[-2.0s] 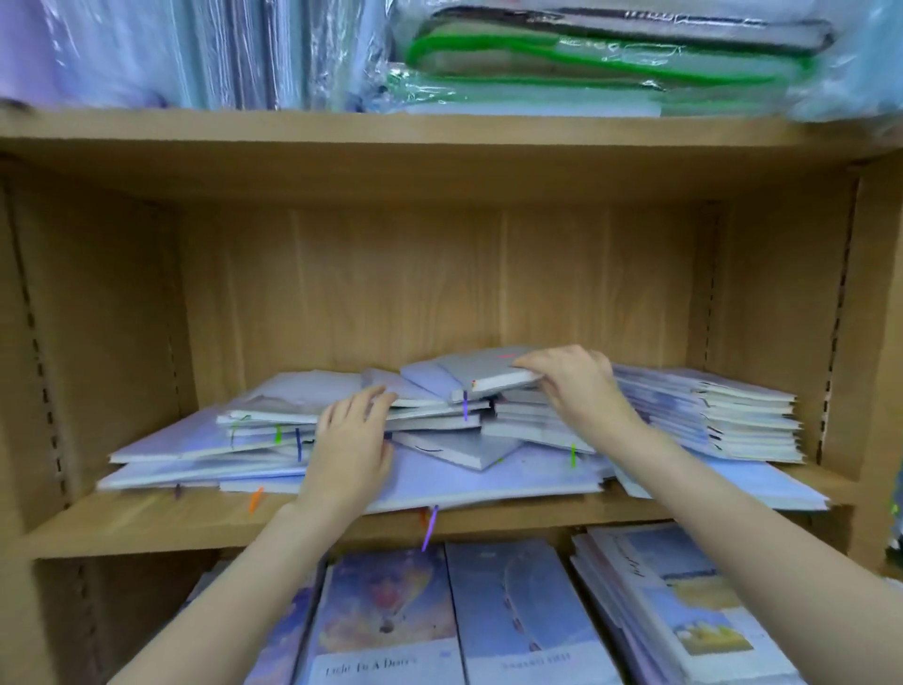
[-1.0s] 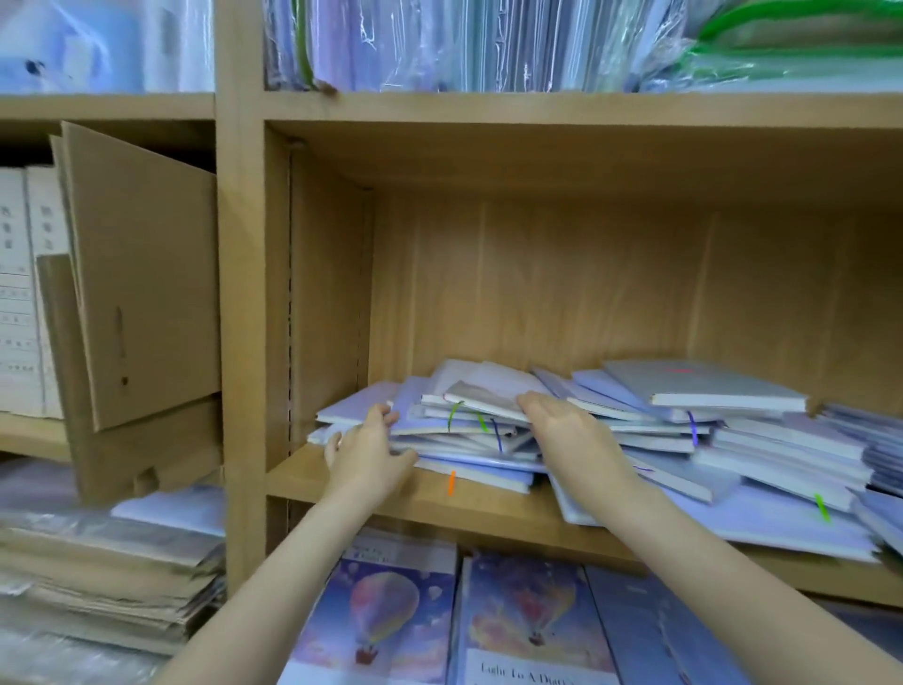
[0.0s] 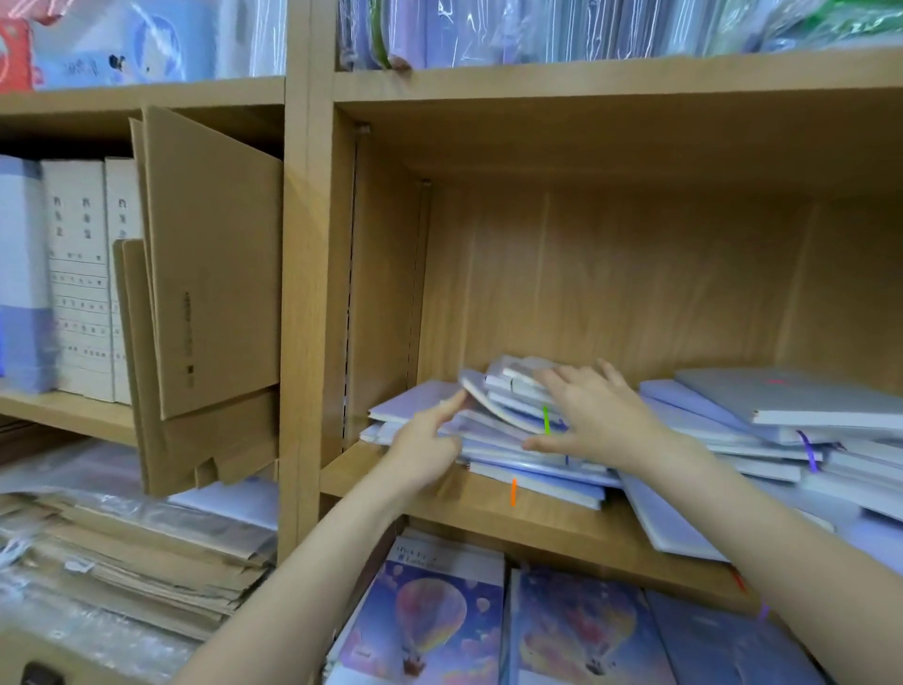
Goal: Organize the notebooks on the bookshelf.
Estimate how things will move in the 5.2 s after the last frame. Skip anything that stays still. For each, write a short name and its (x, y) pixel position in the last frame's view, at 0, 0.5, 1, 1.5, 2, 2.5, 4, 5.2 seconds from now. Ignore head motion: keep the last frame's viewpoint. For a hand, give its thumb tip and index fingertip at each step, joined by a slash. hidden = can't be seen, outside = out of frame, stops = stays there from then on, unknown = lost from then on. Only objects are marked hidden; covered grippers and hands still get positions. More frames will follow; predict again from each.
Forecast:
small notebook with olive green ribbon: (528, 371) (557, 342) (573, 337) (598, 382) (598, 382) (598, 382) (521, 373) (787, 351)
gray notebook with dark blue ribbon: hidden (541, 417) (481, 396) (423, 412) (553, 384) (522, 402) (640, 380) outside
pale gray notebook with red sticker: (508, 390) (552, 353) (562, 347) (593, 401) hidden hidden hidden (783, 366)
notebooks with lime and blue ribbons: (515, 404) (557, 362) (571, 355) (584, 422) (584, 422) hidden hidden (805, 377)
lavender notebook with framed picture: (494, 405) (524, 371) (535, 368) (571, 446) (571, 446) (571, 446) (507, 394) (785, 386)
left hand: (455, 436)/(478, 381) (563, 464)/(571, 419) (424, 392)/(435, 376) (379, 429)/(385, 409) (517, 397)/(490, 370) (463, 423)/(458, 405) (426, 440)/(430, 396) (748, 436)/(725, 366)
right hand: (521, 433)/(532, 371) (570, 372)/(580, 340) (589, 368)/(591, 332) (442, 425)/(445, 404) (585, 331)/(615, 325) (593, 400)/(587, 396) (538, 406)/(508, 348) (817, 416)/(814, 326)

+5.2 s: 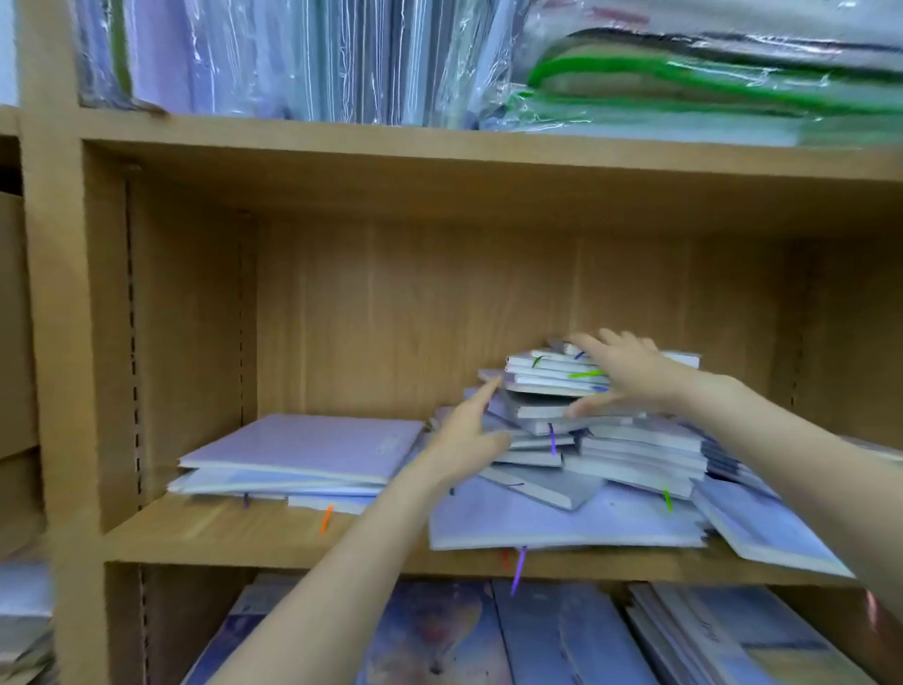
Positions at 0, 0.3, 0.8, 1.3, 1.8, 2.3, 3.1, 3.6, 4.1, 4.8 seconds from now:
small notebook with olive green ribbon: (547, 360) (549, 367) (577, 363) stops
gray notebook with dark blue ribbon: (656, 357) (653, 355) (597, 353) stops
pale gray notebook with red sticker: (550, 371) (552, 380) (572, 374) stops
notebooks with lime and blue ribbons: (553, 381) (556, 390) (573, 387) stops
purple 'In the Wind' notebook: (308, 445) (308, 445) (308, 445) (296, 447) (251, 432) (240, 499) (351, 513) outside outside outside
blue Ferris wheel notebook: (268, 483) (268, 483) (268, 483) (238, 482) (205, 450) (187, 575) outside outside outside (245, 666)
left hand: (512, 436)/(502, 377) (500, 440)/(500, 384) (314, 490)/(319, 448) (192, 521)/(160, 480) (126, 516)/(127, 486) (102, 530)/(125, 533) outside outside outside outside
right hand: (563, 411)/(565, 339) (560, 429)/(556, 334) (388, 470)/(389, 419) (268, 490)/(292, 452) (256, 442)/(266, 430) (296, 534)/(298, 525) (420, 467)/(408, 446) outside outside (502, 674)/(523, 645)

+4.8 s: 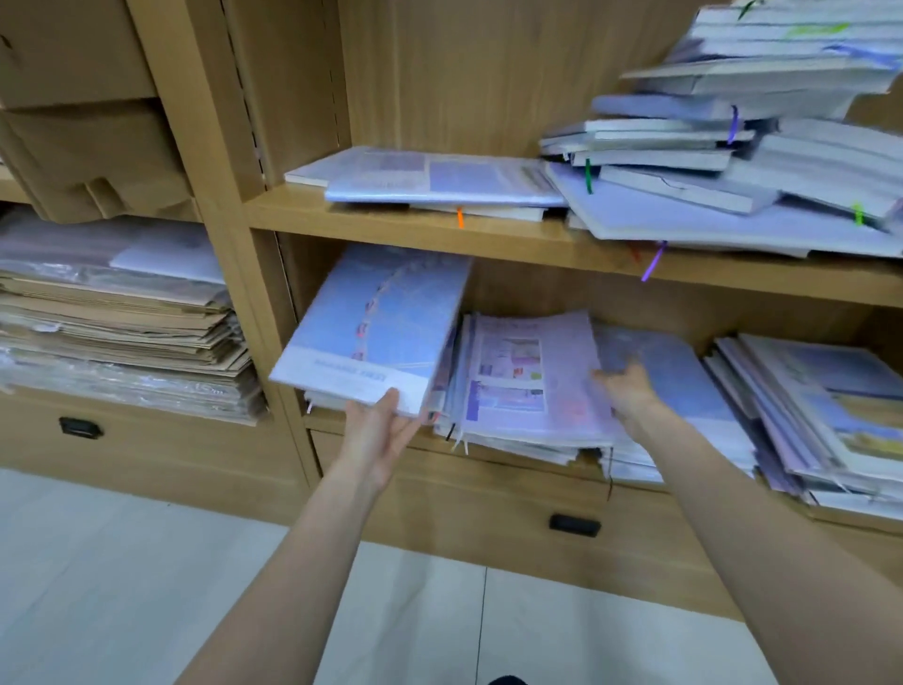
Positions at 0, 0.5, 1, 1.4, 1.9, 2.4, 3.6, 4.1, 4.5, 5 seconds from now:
purple 'In the Wind' notebook: (533, 376) (518, 363) stops
blue Ferris wheel notebook: (378, 325) (396, 348) (373, 345) (373, 345) (373, 345) hidden hidden hidden hidden hidden
blue 'Scenery' notebook: (444, 178) (444, 178) (444, 178) (434, 183) (293, 165) (265, 381) (366, 336) stops
small notebook with orange ribbon: (483, 212) (483, 212) (483, 212) (483, 212) (483, 212) (483, 212) (450, 196) (370, 26) (458, 164) (498, 146)
left hand: (399, 395)/(391, 374) (406, 405)/(412, 410) (326, 244)/(331, 205) (336, 254)/(327, 208) (168, 175)/(166, 138) (140, 385)/(181, 361) (319, 254)/(325, 194) (291, 268)/(306, 217) (302, 269)/(306, 223) (447, 161)/(450, 114)
right hand: (587, 372)/(607, 359) (547, 419)/(546, 392) (528, 226)/(518, 201) (429, 221)/(446, 192) (432, 250)/(455, 164) (350, 347)/(365, 285) (443, 241)/(450, 219) (430, 74)/(407, 65) (517, 166)/(496, 174) (645, 93)/(635, 63)

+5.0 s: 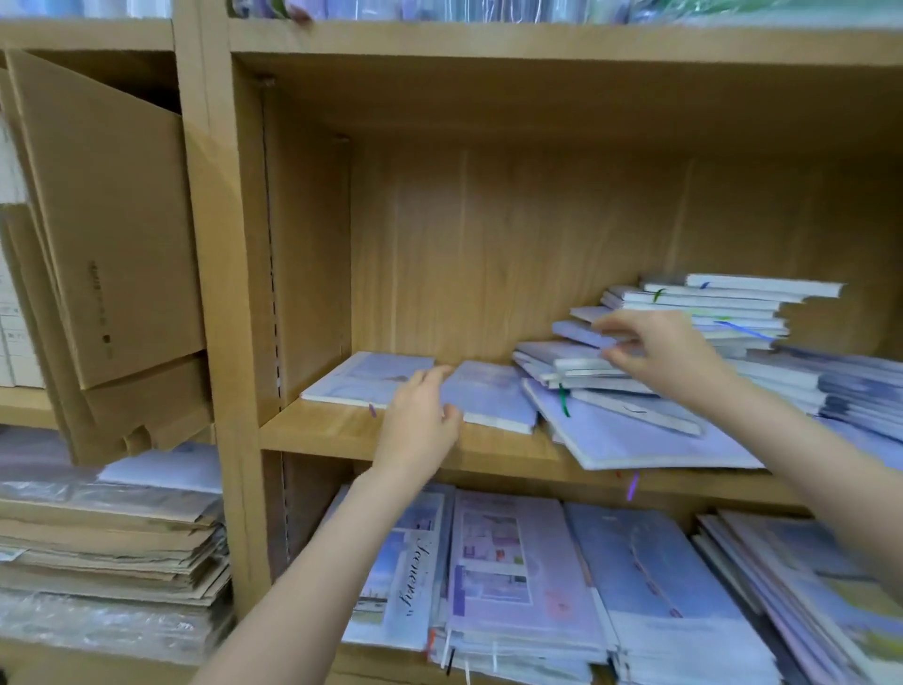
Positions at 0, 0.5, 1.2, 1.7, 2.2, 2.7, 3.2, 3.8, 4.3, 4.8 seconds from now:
small notebook with olive green ribbon: (713, 294) (713, 294) (696, 293) (720, 263) (487, 290) (377, 409) (394, 410) (368, 380) (370, 371) (368, 370)
gray notebook with dark blue ribbon: (755, 285) (755, 285) (722, 279) (750, 244) (502, 270) (381, 376) (406, 365) (436, 375) (457, 381) (544, 377)
left hand: (448, 395)/(448, 357) (615, 325)/(594, 289) (658, 321)/(623, 287) (653, 296)/(657, 274) (421, 273)/(425, 264) (314, 404)/(317, 369) (360, 421)/(377, 374) (396, 397)/(390, 386) (361, 392)/(358, 385) (507, 344)/(517, 317)
right hand: (599, 351)/(588, 328) (741, 310)/(762, 255) (716, 304)/(728, 269) (764, 221)/(763, 223) (514, 291)/(521, 271) (412, 399)/(419, 375) (460, 357)/(457, 341) (478, 414)/(491, 399) (487, 392)/(480, 395) (645, 331)/(648, 307)

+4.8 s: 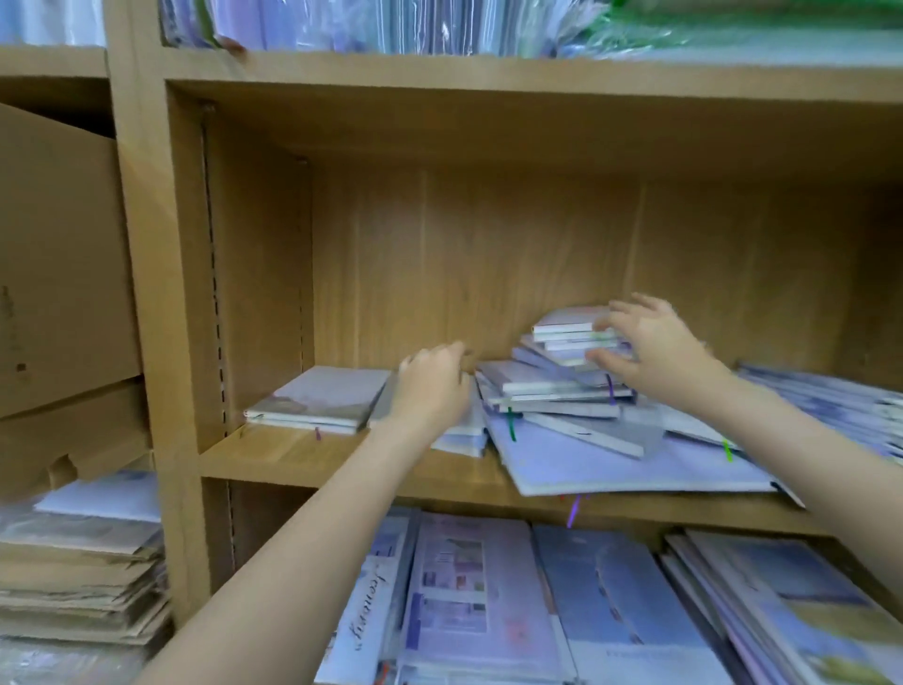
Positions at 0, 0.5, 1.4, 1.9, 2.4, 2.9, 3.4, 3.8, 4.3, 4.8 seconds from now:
pale gray notebook with red sticker: (576, 319) (607, 317) (594, 321) (477, 330) (414, 384) (402, 361) (335, 379) (333, 382) (435, 361) (481, 333)
notebooks with lime and blue ribbons: (576, 342) (607, 340) (599, 342) (481, 352) (409, 421) (394, 395) (295, 409) (312, 398) stops
lavender notebook with framed picture: (571, 357) (571, 357) (571, 357) (571, 357) (571, 357) (571, 357) (571, 357) (571, 357) (571, 357) (467, 378)
left hand: (455, 366)/(467, 338) (552, 348)/(545, 320) (545, 320)/(530, 335) (425, 330)/(420, 335) (350, 415)/(360, 409) (360, 377)/(359, 379) (222, 433)/(235, 422) (300, 434)/(290, 397) (354, 425)/(341, 378) (429, 385)/(430, 379)
right hand: (590, 353)/(595, 328) (642, 333)/(646, 309) (649, 340)/(647, 305) (537, 339)/(533, 318) (462, 409)/(463, 382) (455, 451)/(466, 425) (333, 403)/(337, 393) (363, 400)/(355, 397) (491, 343)/(465, 333) (563, 330)/(553, 316)

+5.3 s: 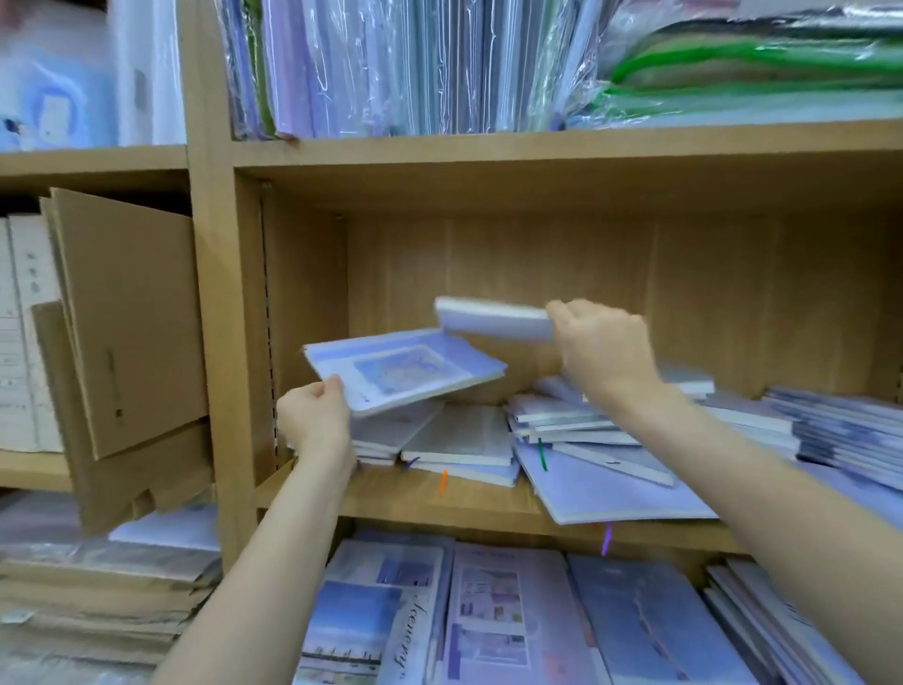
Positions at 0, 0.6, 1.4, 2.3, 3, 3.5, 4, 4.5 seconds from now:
pale gray notebook with red sticker: (497, 318) (448, 427) (458, 426) (449, 431) stops
lavender notebook with framed picture: (404, 370) (385, 448) (373, 423) (770, 353) (864, 405) stops
blue notebook with pink ribbon: (885, 508) (885, 508) (885, 508) (885, 508) (900, 510) outside (633, 293) (464, 474)
left hand: (329, 378)/(345, 392) (393, 465)/(387, 457) (325, 434)/(327, 425) (705, 419)/(745, 385) (781, 496)/(759, 478) (768, 508)/(739, 448) (542, 321)/(579, 330) (411, 489)/(414, 473)
right hand: (580, 342)/(572, 340) (478, 455)/(480, 441) (526, 449)/(511, 444) (893, 402)/(874, 361) outside/(901, 495) outside (744, 285)/(736, 258) (475, 548)/(463, 465)

